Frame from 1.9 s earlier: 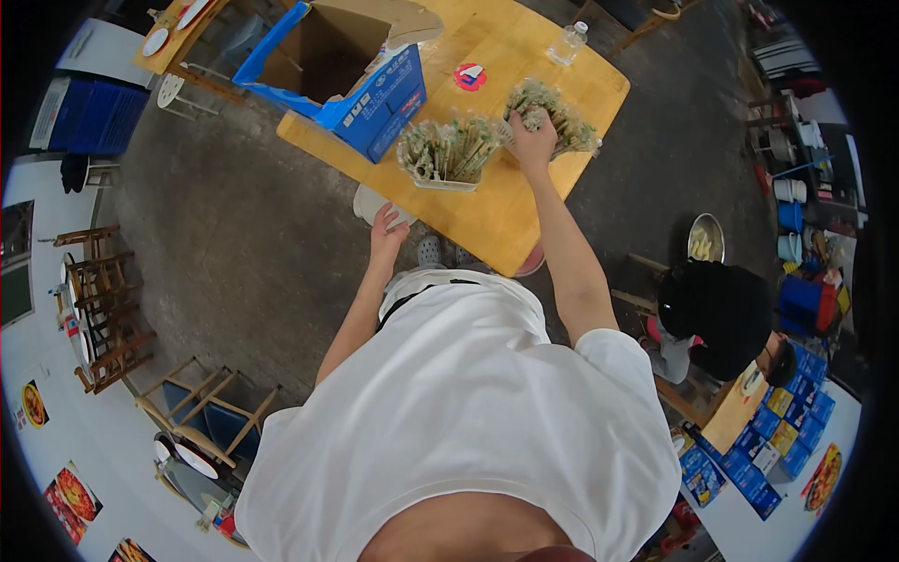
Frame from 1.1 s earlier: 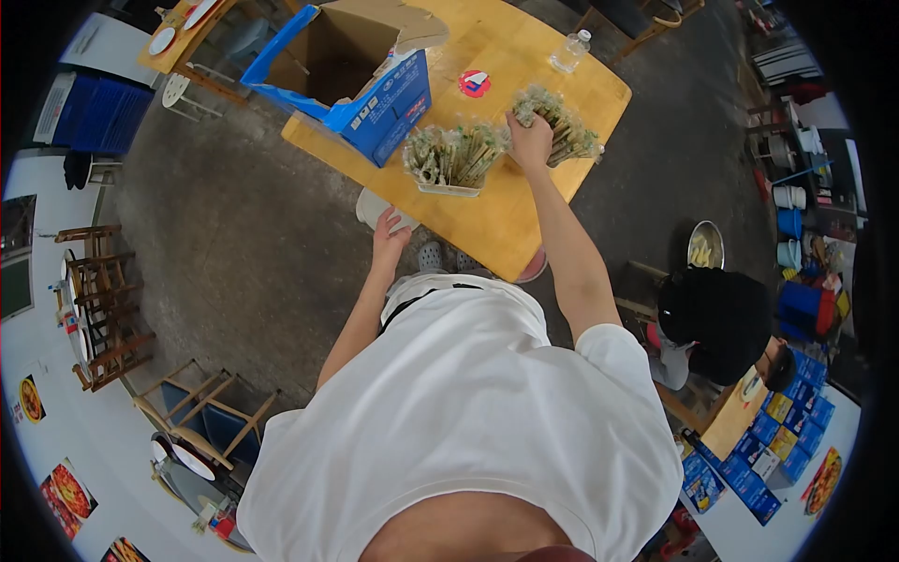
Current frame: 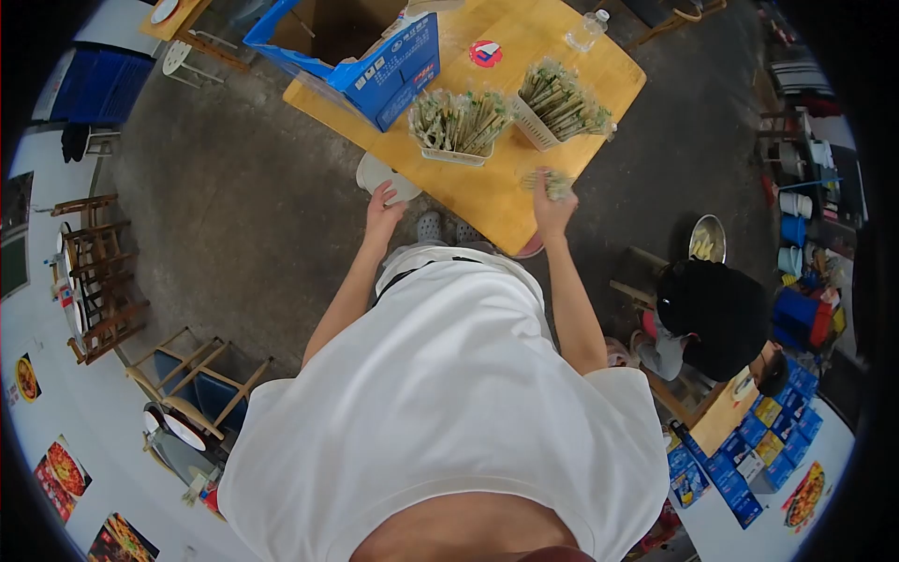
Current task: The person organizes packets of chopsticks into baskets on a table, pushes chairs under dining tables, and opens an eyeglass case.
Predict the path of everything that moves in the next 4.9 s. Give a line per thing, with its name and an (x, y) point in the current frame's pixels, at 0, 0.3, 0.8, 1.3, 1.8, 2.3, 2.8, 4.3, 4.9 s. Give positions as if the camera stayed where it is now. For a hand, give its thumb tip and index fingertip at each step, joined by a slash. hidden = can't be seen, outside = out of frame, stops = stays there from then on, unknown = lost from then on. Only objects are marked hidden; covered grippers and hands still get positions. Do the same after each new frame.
handful of wrapped chopsticks: (549, 183) (547, 171) (497, 123) hidden hidden hidden hidden hidden hidden
left hand: (407, 204)/(393, 182) (425, 195)/(428, 173) (453, 179)/(454, 151) (467, 170)/(457, 137) (480, 152)/(457, 122) (466, 181)/(457, 147) (455, 144)/(445, 88) (441, 168)/(425, 116) (499, 212)/(508, 205)
right hand: (543, 176)/(545, 174) (545, 156)/(545, 155) (482, 126)/(485, 122) (481, 150)/(503, 124) (481, 150)/(476, 112) (493, 170)/(500, 122) (450, 149)/(473, 93) (553, 158)/(575, 148) (545, 120)/(574, 96)

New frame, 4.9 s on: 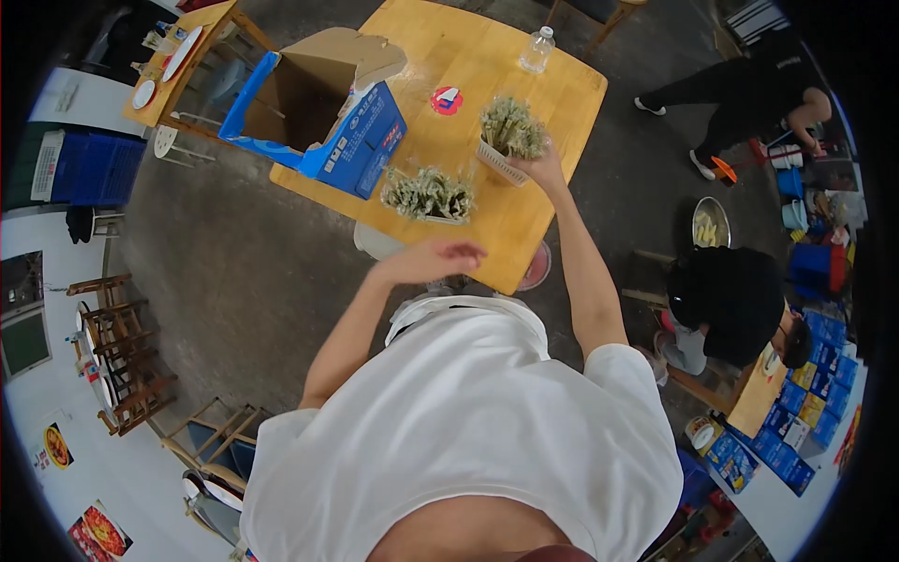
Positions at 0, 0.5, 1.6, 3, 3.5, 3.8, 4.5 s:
white basket of wrapped chopsticks: (428, 198) (428, 198) (428, 198) (451, 189) (455, 66) (455, 57) (457, 52)
white slotted basket of wrapped chopsticks: (511, 139) (510, 135) (497, 141) (464, 43) hidden hidden hidden
left hand: (475, 266)/(484, 256) (488, 148)/(504, 112) (375, 255)/(368, 243) (434, 200)/(420, 165) (411, 219)/(394, 190) (386, 243)/(373, 224) (387, 248)/(373, 228)
right hand: (511, 159)/(534, 126) (502, 156)/(530, 124) (505, 167)/(516, 144) (462, 208)/(475, 181) (462, 104)/(478, 76) (468, 87)/(490, 69) (467, 119)/(488, 105)

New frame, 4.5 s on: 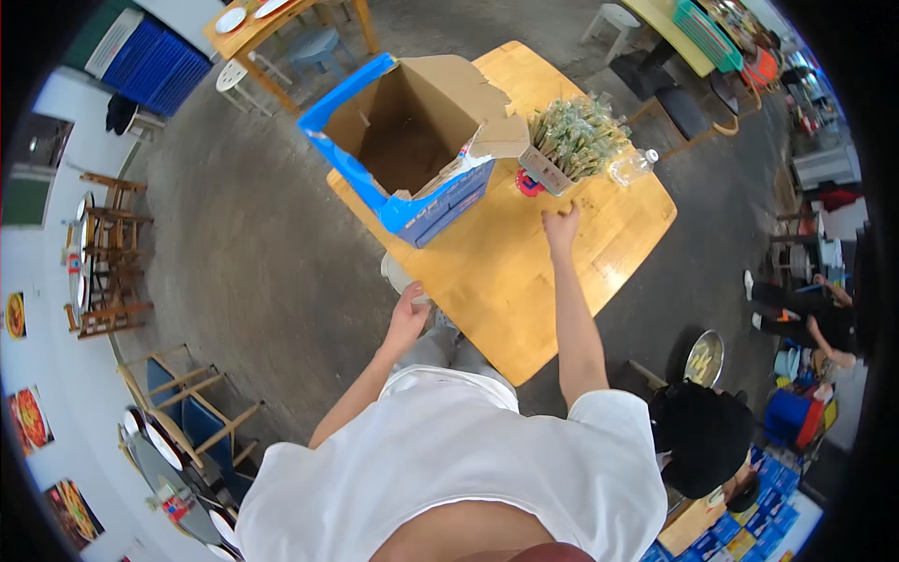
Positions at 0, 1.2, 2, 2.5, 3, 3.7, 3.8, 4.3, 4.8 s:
left hand: (428, 308)/(420, 283) (260, 417)/(265, 411) (184, 353)/(179, 352) (139, 344)/(141, 338) (110, 243)/(113, 240) (154, 134)/(153, 129) (155, 125)/(154, 120) (176, 81)/(177, 76) (156, 126)/(155, 122)
right hand: (547, 208)/(571, 201) (302, 331)/(310, 338) (224, 255)/(226, 246) (160, 259)/(162, 249) (152, 190)/(156, 192) (211, 101)/(212, 100) (214, 97)/(216, 97) (222, 72)/(224, 73) (202, 80)/(202, 82)

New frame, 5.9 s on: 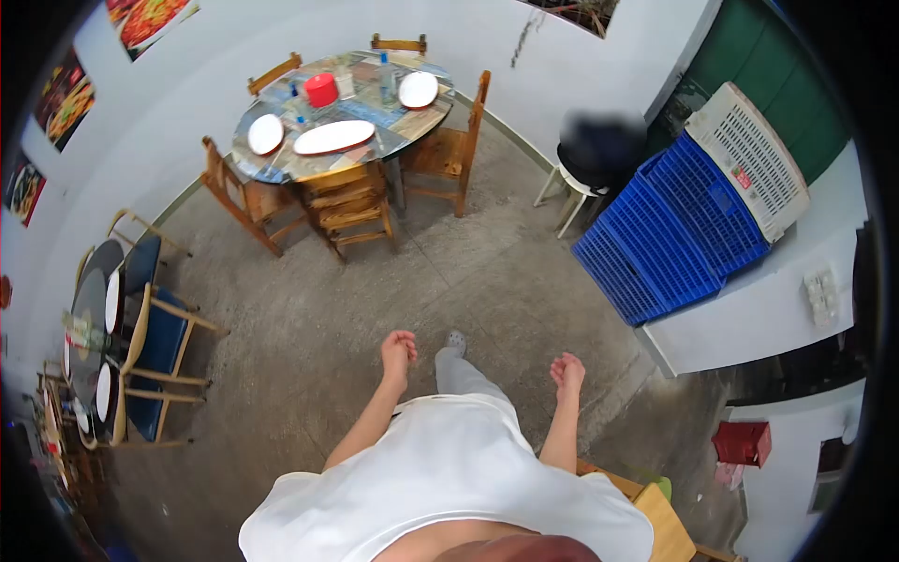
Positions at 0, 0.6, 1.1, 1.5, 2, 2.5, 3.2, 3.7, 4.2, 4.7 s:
wooden slat-back chair: (452, 148) (452, 148) (452, 148) (452, 148) (465, 142) (470, 128) (467, 125) (467, 116) (467, 119) (466, 110)
left hand: (408, 346)/(414, 336) (414, 208)/(417, 201) (447, 113)/(447, 111) (451, 114)/(450, 115) (465, 118)/(467, 122) (482, 106)/(481, 109) (478, 109)/(477, 111) (485, 94)/(482, 95) (474, 113)/(472, 117) (479, 93)/(480, 95)
right hand: (564, 359)/(562, 355) (530, 206)/(527, 204) (524, 109)/(521, 109) (491, 72)/(495, 80) (475, 78)/(476, 83) (474, 70)/(474, 77) (471, 72)/(471, 77) (471, 75)/(471, 80) (470, 73)/(472, 79) (464, 77)/(464, 81)

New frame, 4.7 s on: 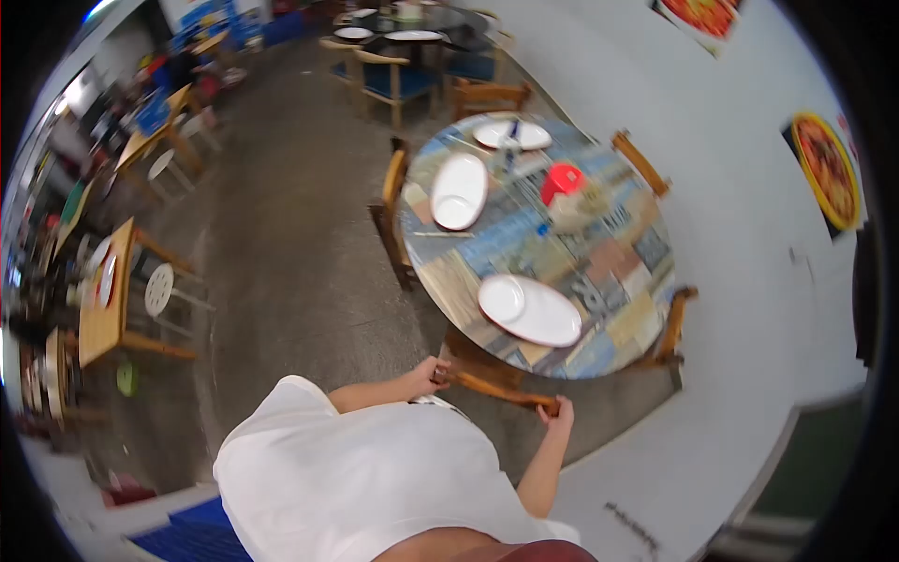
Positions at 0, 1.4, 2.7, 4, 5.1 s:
wooden slat-back chair: (492, 378) (525, 393) stops
left hand: (452, 369)/(447, 370) (570, 353)/(561, 335) (659, 343)/(655, 346) (661, 356)/(657, 358) (660, 359)/(658, 362)
right hand: (560, 396)/(558, 396) (633, 462)/(624, 464) (706, 317)/(703, 312) (686, 306)/(682, 312) (683, 305)/(680, 307)

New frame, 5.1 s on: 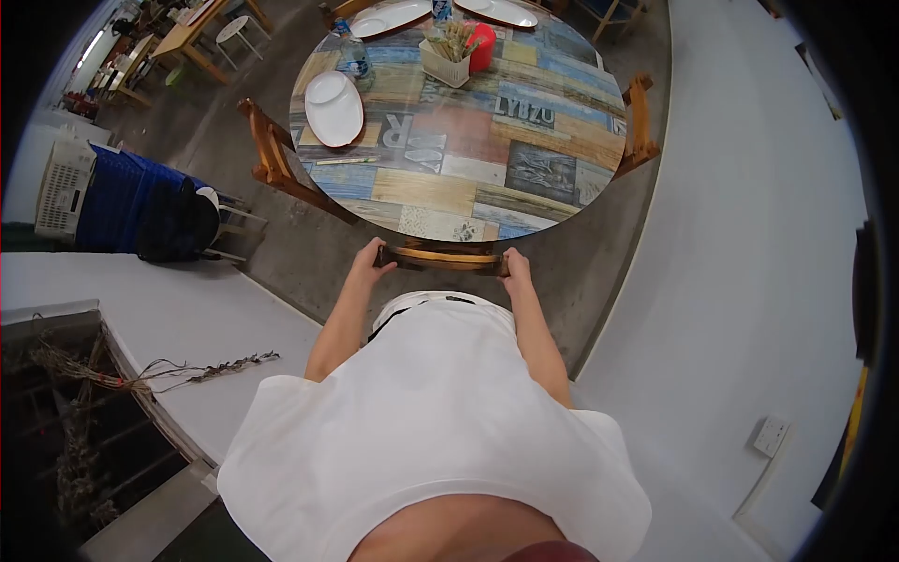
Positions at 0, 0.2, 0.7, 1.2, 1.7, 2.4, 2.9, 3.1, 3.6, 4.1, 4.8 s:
left hand: (385, 241)/(386, 246) (383, 242)/(384, 246) (370, 235)/(374, 251) (476, 196)/(463, 185) (614, 198)/(612, 198) (642, 146)/(644, 147) (640, 148)/(638, 152) (639, 148)/(632, 151) (646, 162)/(642, 165) (646, 164)/(639, 168) (643, 155)/(636, 158)
right hand: (508, 250)/(505, 252) (505, 251)/(502, 254) (526, 264)/(519, 270) (623, 295)/(616, 302) (662, 299)/(658, 298) (702, 163)/(699, 163) (646, 74)/(641, 88) (637, 76)/(636, 89) (644, 89)/(641, 101) stops

